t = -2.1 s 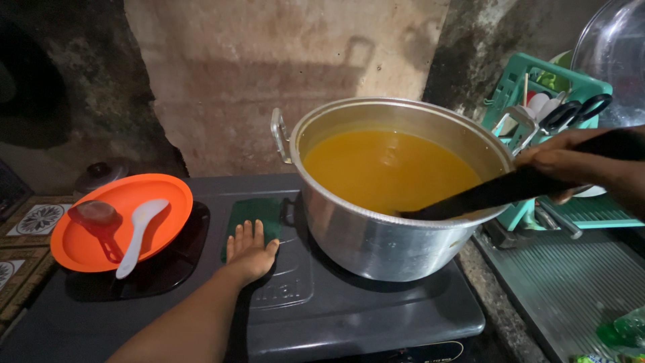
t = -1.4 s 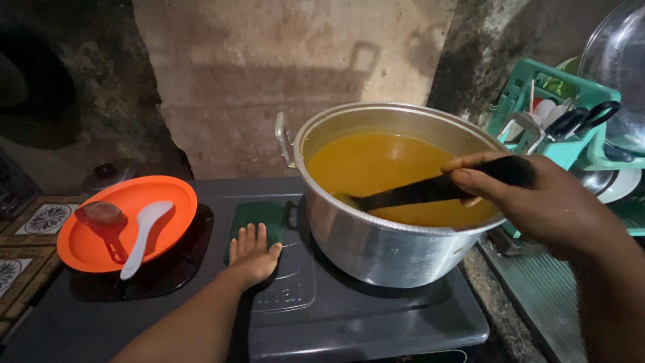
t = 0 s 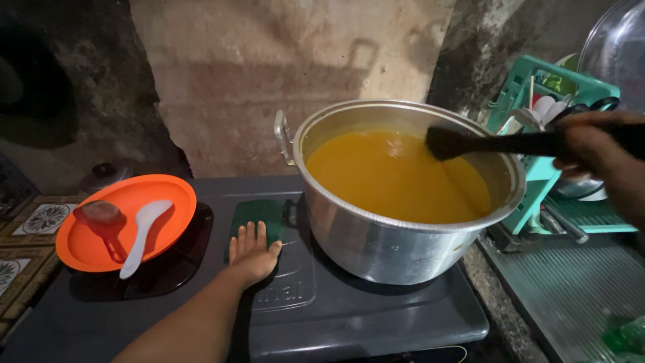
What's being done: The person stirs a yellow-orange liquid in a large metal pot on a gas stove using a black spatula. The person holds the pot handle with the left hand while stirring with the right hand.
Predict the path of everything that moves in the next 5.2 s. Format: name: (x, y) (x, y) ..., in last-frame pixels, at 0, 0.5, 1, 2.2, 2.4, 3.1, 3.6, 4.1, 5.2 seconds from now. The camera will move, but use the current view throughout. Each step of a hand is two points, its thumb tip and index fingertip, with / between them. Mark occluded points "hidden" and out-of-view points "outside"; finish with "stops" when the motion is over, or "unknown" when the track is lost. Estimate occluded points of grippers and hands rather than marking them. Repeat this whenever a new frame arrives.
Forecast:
black spatula: (524, 143) (542, 119) (542, 122) (494, 173) (482, 174) (436, 182) (419, 190) (420, 193) (501, 176)
right hand: (579, 136)/(570, 134) (610, 99)/(577, 133) (604, 111)/(577, 133) (523, 163)/(519, 159) (510, 165)/(504, 161) (459, 175)/(456, 173) (439, 183)/(436, 180) (449, 182)/(443, 179) (533, 168)/(529, 164)

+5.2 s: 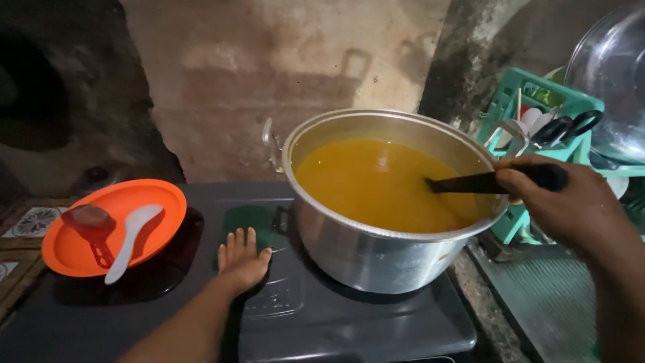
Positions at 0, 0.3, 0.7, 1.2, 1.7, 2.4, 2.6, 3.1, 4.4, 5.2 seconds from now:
black spatula: (478, 184) (466, 181) (443, 189) (410, 193) (387, 189) (427, 184) (449, 185) (468, 180) (394, 197) (400, 194)
left hand: (268, 249)/(249, 227) (262, 247)/(242, 225) (260, 249)/(241, 227) (263, 243)/(250, 232) (262, 233)/(252, 210) (262, 233)/(252, 211) unknown
right hand: (506, 176)/(504, 173) (491, 178)/(492, 176) (468, 187)/(467, 181) (431, 192)/(432, 186) (414, 190)/(414, 186) (451, 176)/(450, 170) (478, 180)/(476, 177) (491, 174)/(491, 170) (417, 191)/(413, 187) (426, 184)/(426, 183)

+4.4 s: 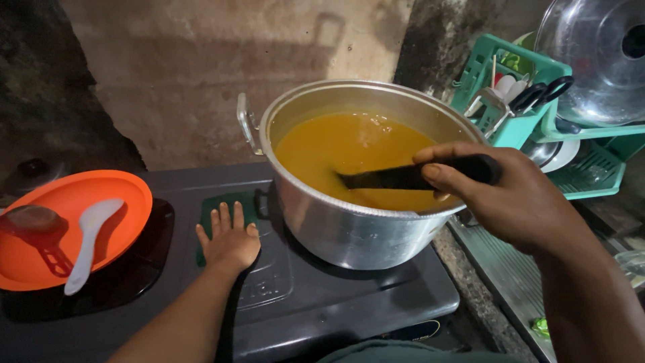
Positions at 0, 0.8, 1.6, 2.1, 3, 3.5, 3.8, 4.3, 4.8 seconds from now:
black spatula: (401, 177) (406, 174) (465, 155) (470, 154) (402, 162) (388, 173) (387, 173) (393, 160) (430, 151)
right hand: (428, 171)/(419, 165) (436, 162)/(432, 160) (495, 146)/(492, 141) (493, 151)/(492, 145) (419, 161)/(417, 152) (413, 166)/(407, 164) (417, 166)/(411, 163) (418, 153)/(419, 151) (455, 144)/(454, 141)

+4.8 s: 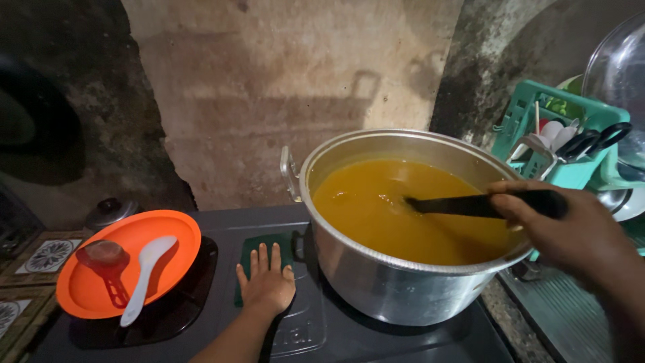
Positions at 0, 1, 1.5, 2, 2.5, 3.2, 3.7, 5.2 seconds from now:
black spatula: (472, 206) (511, 214) (479, 226) (448, 240) (442, 240) (511, 225) (539, 215) (482, 242)
right hand: (499, 200)/(497, 197) (537, 209)/(530, 199) (506, 224)/(498, 215) (479, 233)/(469, 228) (483, 229)/(471, 228) (555, 214)/(544, 214) (574, 204)/(572, 200) (520, 233)/(511, 224)

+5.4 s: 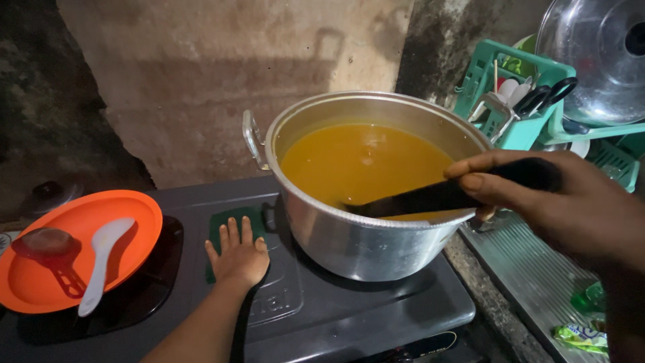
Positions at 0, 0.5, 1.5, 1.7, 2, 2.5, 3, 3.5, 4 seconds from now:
black spatula: (431, 198) (423, 191) (474, 163) (474, 161) (458, 154) (408, 159) (380, 182) (398, 180) (433, 167)
right hand: (468, 181)/(463, 181) (465, 180)/(457, 179) (506, 153)/(501, 151) (505, 150)/(500, 148) (481, 143)/(479, 138) (427, 156)/(422, 148) (406, 177)/(401, 170) (433, 169)/(426, 162) (462, 157)/(457, 153)

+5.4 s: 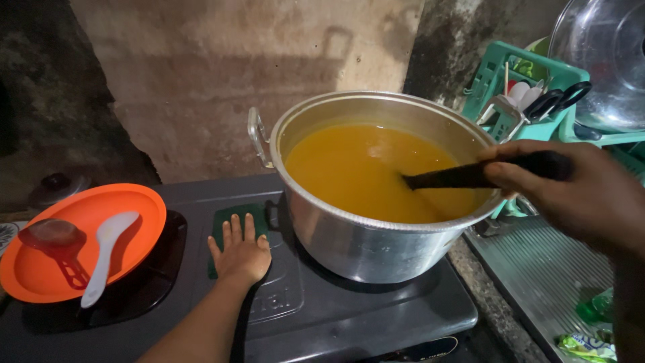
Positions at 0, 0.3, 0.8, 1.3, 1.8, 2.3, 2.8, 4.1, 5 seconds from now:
black spatula: (468, 175) (443, 184) (421, 198) (424, 196) (470, 185) (508, 173) (513, 169) (408, 196) (473, 138)
right hand: (496, 173)/(486, 167) (469, 181)/(462, 174) (453, 188)/(445, 185) (460, 183)/(452, 182) (511, 167)/(499, 167) (541, 156)/(535, 154) (542, 158)/(538, 154) (437, 194)/(429, 186) (571, 145)/(558, 123)

